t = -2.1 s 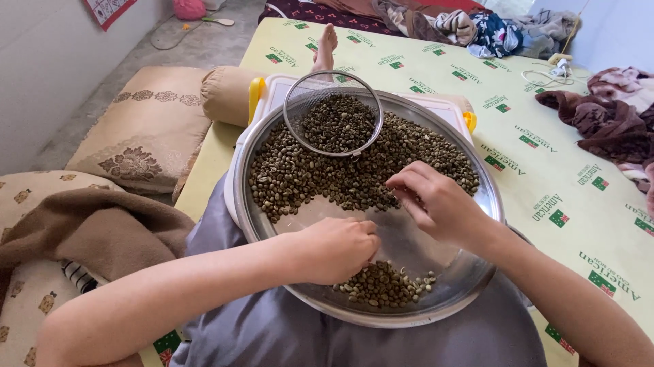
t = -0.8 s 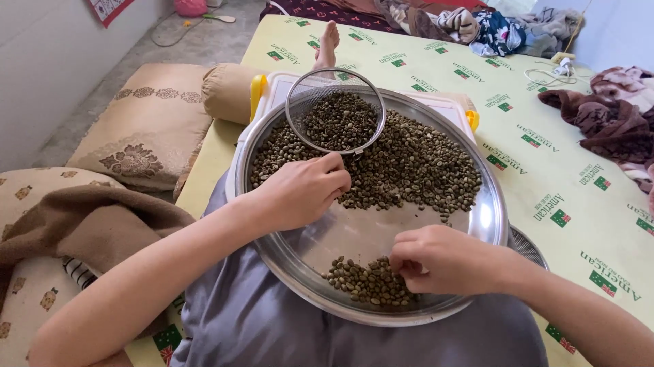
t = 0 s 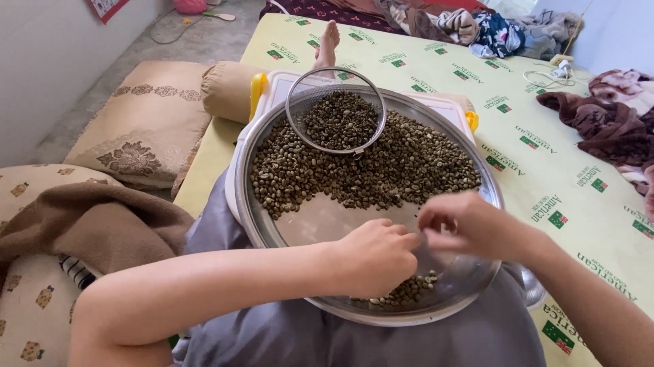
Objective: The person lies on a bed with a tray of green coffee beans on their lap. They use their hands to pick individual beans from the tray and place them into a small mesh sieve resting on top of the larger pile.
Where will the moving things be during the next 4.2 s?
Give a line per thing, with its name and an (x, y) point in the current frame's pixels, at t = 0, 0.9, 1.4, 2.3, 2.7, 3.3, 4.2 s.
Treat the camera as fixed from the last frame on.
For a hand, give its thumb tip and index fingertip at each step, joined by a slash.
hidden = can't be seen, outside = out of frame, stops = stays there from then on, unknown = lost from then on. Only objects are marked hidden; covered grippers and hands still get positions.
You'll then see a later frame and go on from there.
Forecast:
small bunch of green coffee beans: hidden hidden (373, 199) (373, 218) stops
left hand: (400, 273)/(396, 269) (315, 121)/(315, 128) (351, 199)/(355, 187) (360, 205)/(357, 206) (361, 212)/(359, 209) (358, 205)/(352, 202) (329, 123)/(326, 124)
right hand: (425, 234)/(423, 235) (364, 220)/(361, 222) (391, 207)/(387, 200) (376, 206)/(376, 206) (385, 194)/(381, 191) (377, 203)/(379, 201) (372, 199)/(377, 196)

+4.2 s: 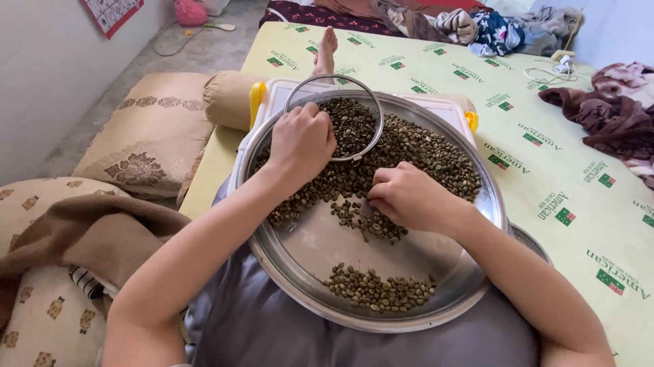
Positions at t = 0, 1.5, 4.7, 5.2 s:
left hand: (327, 132)/(324, 134) (343, 190)/(341, 185) unknown
right hand: (372, 206)/(376, 203) (347, 204)/(346, 200) (348, 209)/(351, 209) (348, 135)/(339, 120)

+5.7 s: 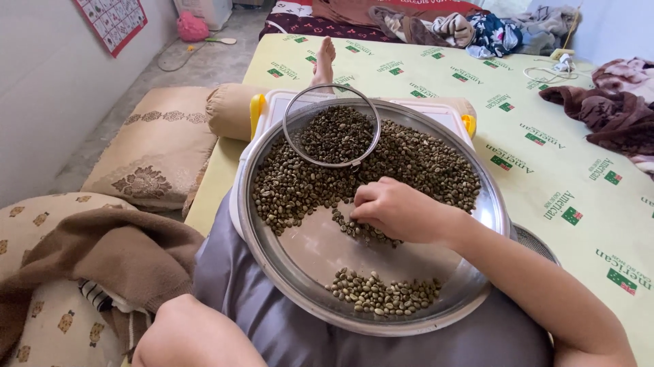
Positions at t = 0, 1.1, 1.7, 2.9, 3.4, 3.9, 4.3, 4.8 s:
right hand: (356, 219)/(361, 219) (358, 145)/(357, 143) (365, 190)/(361, 190) (369, 227)/(370, 223) (371, 220)/(372, 218) (351, 149)/(344, 133) (346, 227)/(351, 223) (340, 230)/(348, 230)

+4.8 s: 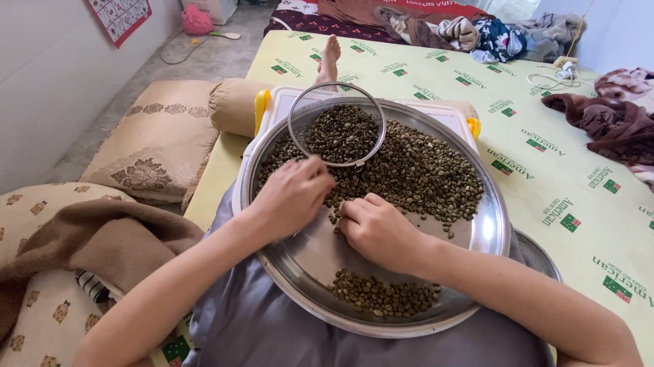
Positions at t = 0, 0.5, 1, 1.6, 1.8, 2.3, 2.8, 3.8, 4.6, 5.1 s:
left hand: (327, 187)/(328, 186) (331, 214)/(329, 213) (354, 232)/(345, 231) (345, 201)/(338, 200) (327, 144)/(318, 145) (322, 170)/(321, 170) (357, 233)/(352, 226) (331, 151)/(327, 153) (338, 194)/(335, 193) (323, 217)/(324, 212)
right hand: (342, 227)/(350, 227) (356, 156)/(359, 158) (360, 200)/(356, 198) (367, 193)/(363, 190) (365, 199)/(361, 196) (368, 200)/(365, 197) (368, 200)/(365, 198) (369, 200)/(367, 198) (367, 204)/(364, 201) (354, 214)/(349, 213)

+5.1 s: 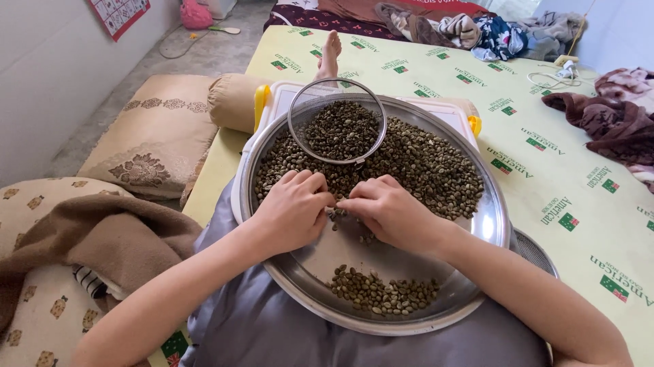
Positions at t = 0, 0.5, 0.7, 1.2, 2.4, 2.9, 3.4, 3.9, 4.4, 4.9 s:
left hand: (323, 213)/(324, 209) (329, 219)/(324, 214) (327, 217)/(323, 217) (334, 220)/(327, 217) (326, 144)/(324, 145) (330, 174)/(329, 174) (333, 201)/(331, 198) (341, 251)/(343, 245) (352, 244)/(358, 236) (359, 244)/(358, 240)
right hand: (355, 211)/(350, 210) (351, 210)/(351, 210) (347, 208)/(350, 209) (349, 205)/(355, 204) (346, 216)/(336, 215) (350, 236)/(352, 235) (352, 242)/(355, 238) (365, 153)/(354, 129) (378, 230)/(376, 231) (376, 233)/(380, 233)

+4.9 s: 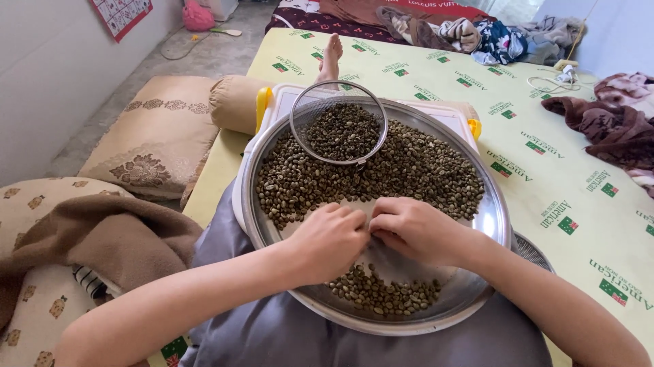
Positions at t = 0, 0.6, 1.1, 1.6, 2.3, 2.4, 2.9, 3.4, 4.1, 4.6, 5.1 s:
left hand: (359, 245)/(357, 241) (364, 240)/(366, 238) (315, 133)/(320, 137) (361, 205)/(357, 197) (372, 238)/(374, 234) (364, 242)/(368, 239) (355, 231)/(360, 227) (356, 222)/(359, 220) (372, 238)/(378, 242) (369, 228)/(372, 234) (343, 145)/(340, 144)
right hand: (375, 234)/(380, 234) (380, 239)/(382, 239) (365, 250)/(365, 247) (360, 153)/(370, 148) (377, 183)/(373, 180) (383, 195)/(378, 193) (388, 219)/(380, 222) (379, 224)/(380, 226) (355, 142)/(345, 128) (408, 240)/(398, 236) (400, 241)/(396, 238)

